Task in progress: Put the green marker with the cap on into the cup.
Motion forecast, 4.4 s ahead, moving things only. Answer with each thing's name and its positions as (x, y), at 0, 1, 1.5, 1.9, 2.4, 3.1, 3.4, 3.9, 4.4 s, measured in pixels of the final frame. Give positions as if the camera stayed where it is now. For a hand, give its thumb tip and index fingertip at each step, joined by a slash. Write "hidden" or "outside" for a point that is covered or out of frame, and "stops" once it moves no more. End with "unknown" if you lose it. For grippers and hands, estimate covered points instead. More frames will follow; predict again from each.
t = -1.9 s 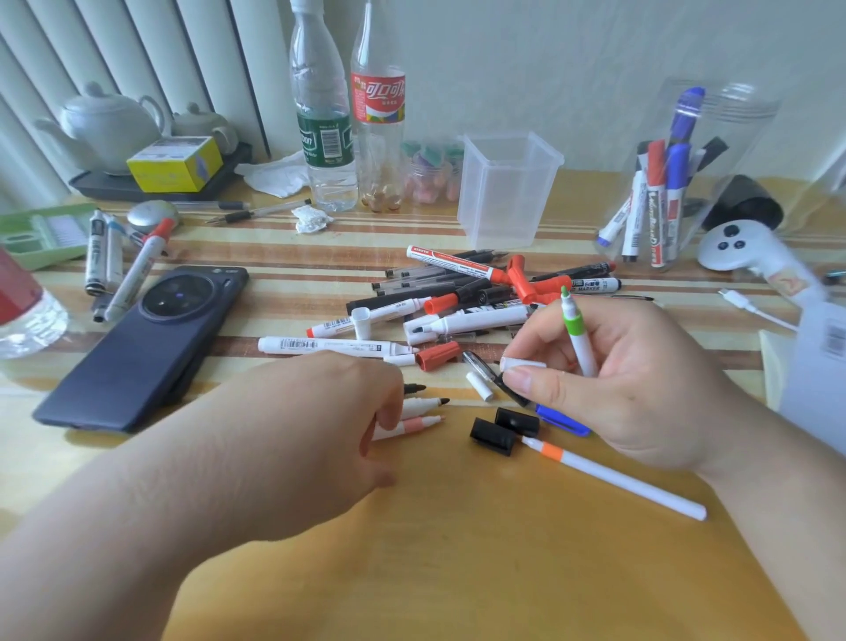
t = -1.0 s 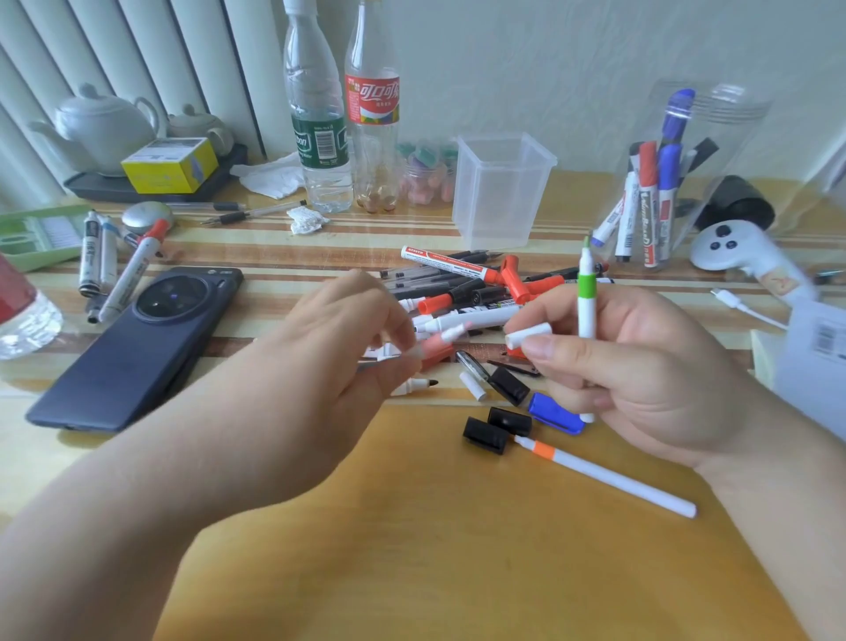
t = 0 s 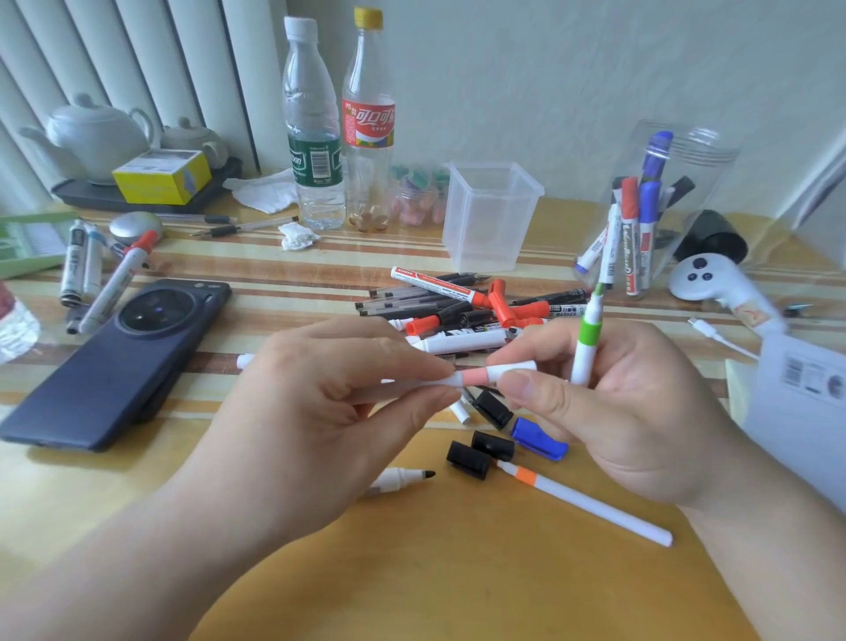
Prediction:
slim white marker with pink band: (436, 382) (513, 309) (777, 54) hidden hidden hidden hidden hidden hidden
small white cap: (512, 371) (583, 256) outside hidden hidden hidden hidden hidden hidden
slim white marker with green band: (583, 359) (624, 288) outside (775, 110) (502, 322) (333, 286) (371, 278) (422, 347) (434, 357)
small white cap: (460, 411) (460, 411) (460, 411) (460, 411) (460, 411) (450, 406) (448, 397) (525, 301) (530, 308)
left hand: (449, 389)/(455, 374) (483, 349)/(480, 308) (441, 348)/(456, 350) (442, 353)/(454, 349) (445, 329)/(444, 346) (334, 266)/(361, 273) (369, 277)/(398, 295) (444, 346)/(453, 356) (449, 358)/(469, 354)
right hand: (514, 381)/(496, 375) (542, 267)/(549, 314) outside/(806, 28) (690, 125)/(687, 133) (507, 329)/(473, 301) (441, 412)/(445, 391) (446, 395)/(436, 385) (541, 307)/(529, 287) (538, 310)/(541, 282)

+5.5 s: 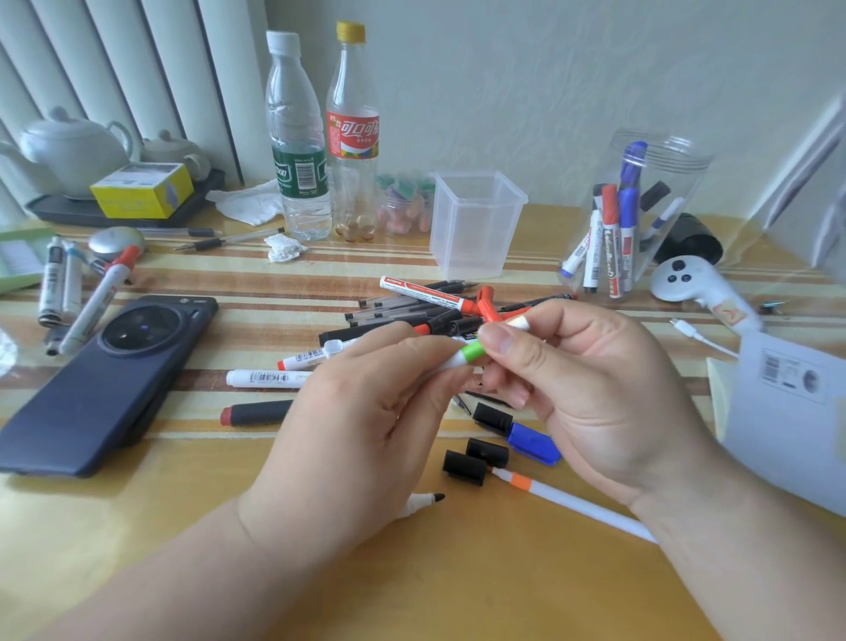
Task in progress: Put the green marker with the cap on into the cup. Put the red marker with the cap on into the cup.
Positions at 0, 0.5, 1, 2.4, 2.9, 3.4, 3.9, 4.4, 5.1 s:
slim white marker with green band: (456, 359) (540, 297) (732, 56) hidden hidden hidden hidden hidden hidden
small white cap: (513, 325) (608, 248) outside hidden hidden hidden hidden hidden hidden
red whiteboard marker: (573, 371) (573, 371) (573, 371) (529, 357) (382, 294) (418, 355) (429, 380) (431, 390) (467, 347)
red marker cap: (505, 377) (505, 377) (505, 377) (505, 377) (506, 378) (527, 334) (509, 359) (505, 374) (514, 299)
left hand: (455, 360)/(475, 354) (404, 324)/(421, 343) (421, 328)/(444, 341) (465, 352)/(458, 340) (389, 320)/(407, 303) (443, 361)/(451, 336) (469, 386)/(482, 350) (467, 391)/(485, 373) (439, 355)/(439, 339)
right hand: (489, 340)/(493, 350) (583, 268)/(580, 257) outside (506, 355)/(528, 355) (495, 381)/(495, 357) (522, 320)/(511, 338) (504, 377)/(493, 358) (489, 378)/(478, 383) (492, 324)/(481, 325)

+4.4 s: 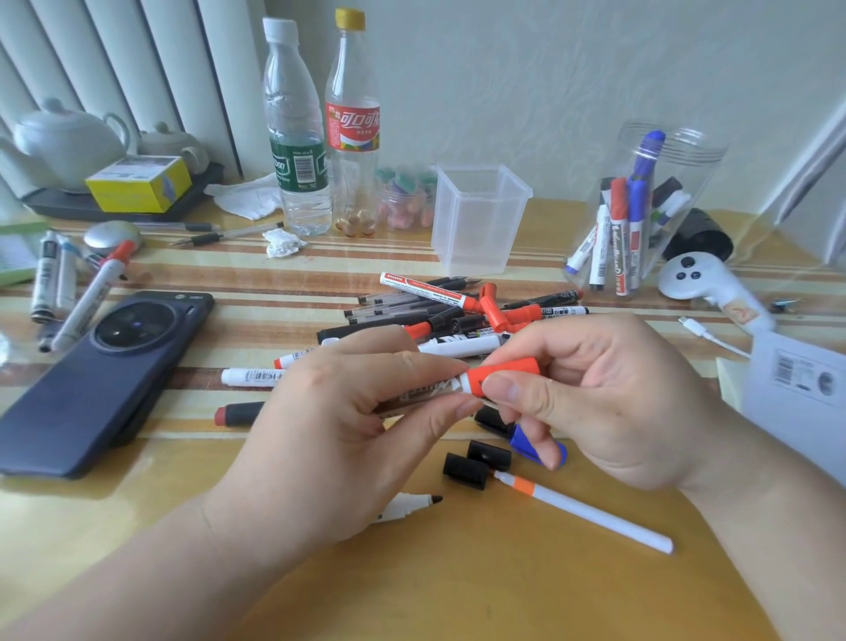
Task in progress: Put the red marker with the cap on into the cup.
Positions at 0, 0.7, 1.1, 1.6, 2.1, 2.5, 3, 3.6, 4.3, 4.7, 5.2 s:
red whiteboard marker: (430, 393) (468, 348) (482, 333) (534, 291) (764, 43) (646, 193) stops
red marker cap: (508, 375) (517, 298) (546, 277) (576, 195) outside (748, 63) (648, 173) stops
red whiteboard marker: (561, 328) (561, 328) (561, 328) (561, 328) (561, 328) (561, 328) (561, 328) (559, 337) (555, 339) (576, 273) (515, 302)
left hand: (468, 394)/(486, 375) (438, 355)/(438, 339) (426, 348)/(448, 357) (510, 369)/(465, 326) (460, 374)/(464, 373) (450, 368)/(456, 378) (435, 356)/(441, 362) (448, 365)/(455, 371) (451, 368)/(459, 380) stops
right hand: (491, 380)/(479, 385) (494, 324)/(482, 324) (535, 292)/(506, 287) (548, 252)/(555, 219) (795, 12)/outside (691, 114)/(681, 112) (589, 345)/(571, 343) (592, 335)/(560, 322) (560, 352)/(550, 322) (572, 299)/(557, 281) (489, 317)/(522, 325)

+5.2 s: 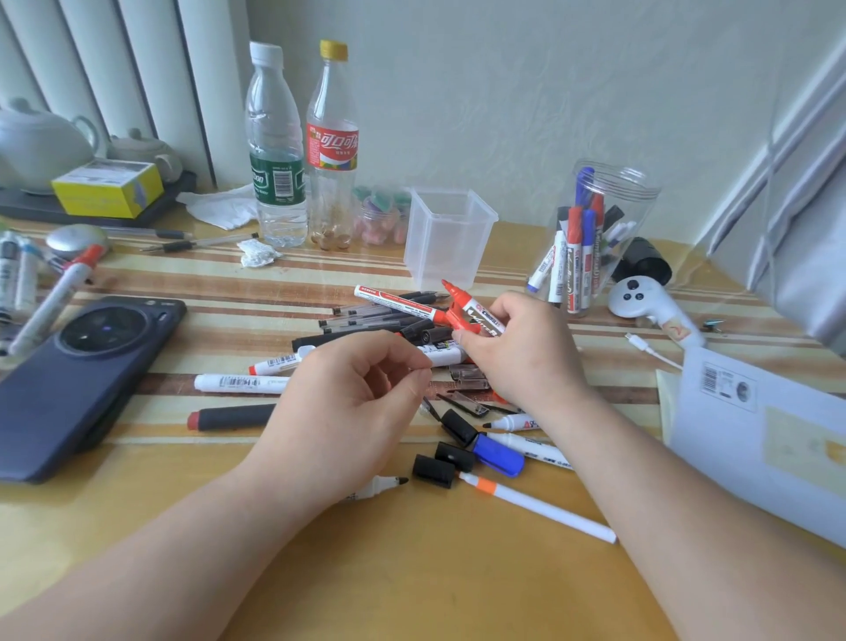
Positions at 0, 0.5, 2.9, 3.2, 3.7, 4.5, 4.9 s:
red whiteboard marker: (481, 315) (479, 318) (414, 429) (411, 391) (469, 322) (549, 228) (673, 103)
red marker cap: (461, 324) (459, 327) (344, 432) (365, 375) (460, 242) (604, 167) (730, 39)
left hand: (422, 371)/(432, 381) (421, 370)/(431, 382) (317, 274)/(426, 302) (267, 263)/(382, 289) (463, 405)/(456, 380) (425, 351)/(423, 327) (424, 359)/(419, 323)
right hand: (457, 329)/(487, 337) (461, 333)/(479, 350) (401, 467)/(397, 452) (410, 404)/(408, 400) (464, 310)/(437, 314) (557, 216)/(591, 169) (693, 95)/outside

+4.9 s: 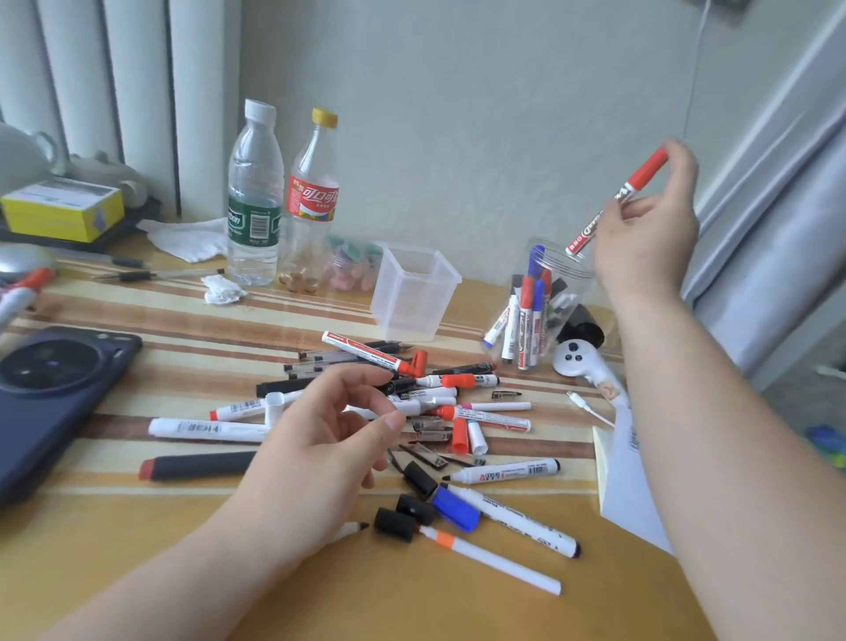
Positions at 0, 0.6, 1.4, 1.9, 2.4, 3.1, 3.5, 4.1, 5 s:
red whiteboard marker: (486, 418) (486, 418) (494, 409) (481, 413) (482, 409) (428, 407) (427, 404) (454, 431) (404, 486)
red marker cap: (460, 436) (460, 436) (460, 436) (460, 436) (466, 429) (359, 387) (344, 368) (364, 421) (320, 481)
left hand: (396, 414)/(393, 380) (379, 401)/(388, 410) (369, 396)/(380, 404) (369, 398)/(380, 404) (373, 403)/(382, 407) (359, 359)/(364, 345) (327, 346)/(342, 351) (340, 346)/(351, 411) (295, 325)/(378, 379)
right hand: (622, 205)/(666, 143) (478, 350)/(479, 355) (506, 421)/(490, 404) (451, 455)/(463, 434) (452, 451)/(466, 417) (433, 419)/(411, 380) (442, 410)/(424, 406) (421, 447)/(426, 422) (353, 502)/(364, 490)

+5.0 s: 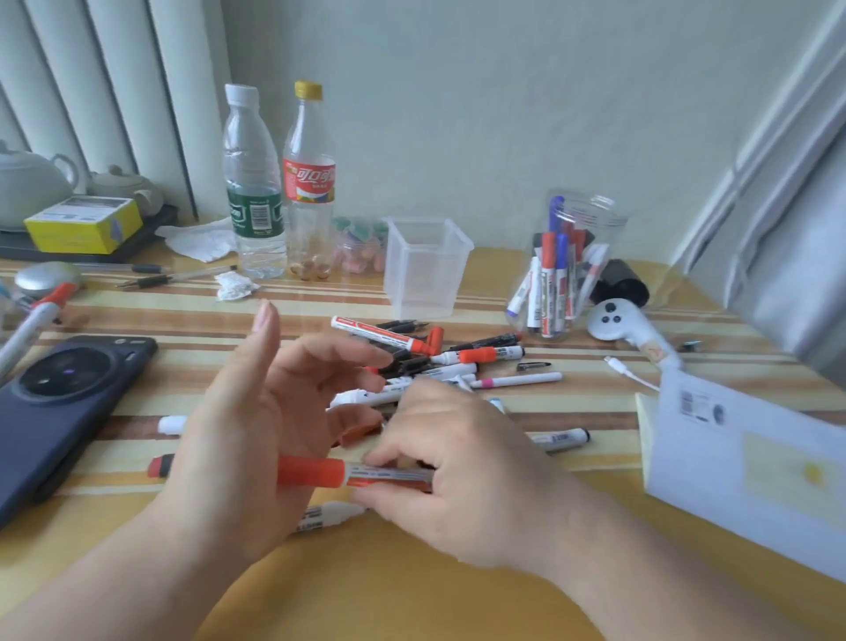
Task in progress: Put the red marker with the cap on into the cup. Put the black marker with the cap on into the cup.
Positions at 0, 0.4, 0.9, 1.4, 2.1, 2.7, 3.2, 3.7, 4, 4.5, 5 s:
red whiteboard marker: (383, 476) (539, 235) (606, 180) (556, 301) stops
red marker cap: (311, 472) (567, 161) (639, 125) (614, 176) (578, 249) stops
black whiteboard marker with bold lettering: (555, 440) (555, 440) (555, 440) (555, 440) (523, 451) (474, 397) (486, 416) (494, 414) (476, 387) (465, 383) (456, 404)
black marker cap: (432, 493) (432, 493) (432, 493) (432, 493) (432, 493) (432, 493) (432, 493) (431, 493) (430, 493) (419, 407) (389, 380)
left hand: (268, 309)/(366, 359) (331, 340)/(369, 349) (352, 364)/(380, 368) (364, 362)/(376, 385) (277, 328)/(348, 375) (324, 358)/(326, 367) (446, 523)/(449, 491) (440, 484)/(454, 489) (444, 481)/(463, 473) (413, 415)/(427, 401) (383, 397)/(401, 354)
right hand: (354, 491)/(367, 478) (522, 227)/(552, 168) (621, 149)/(631, 97) (529, 267)/(526, 274) (552, 451)/(523, 440) (498, 414)/(497, 421) (500, 430)/(489, 432) (491, 428)/(485, 421) (490, 405)/(485, 383) (488, 399)/(483, 380) (507, 401)/(477, 388)

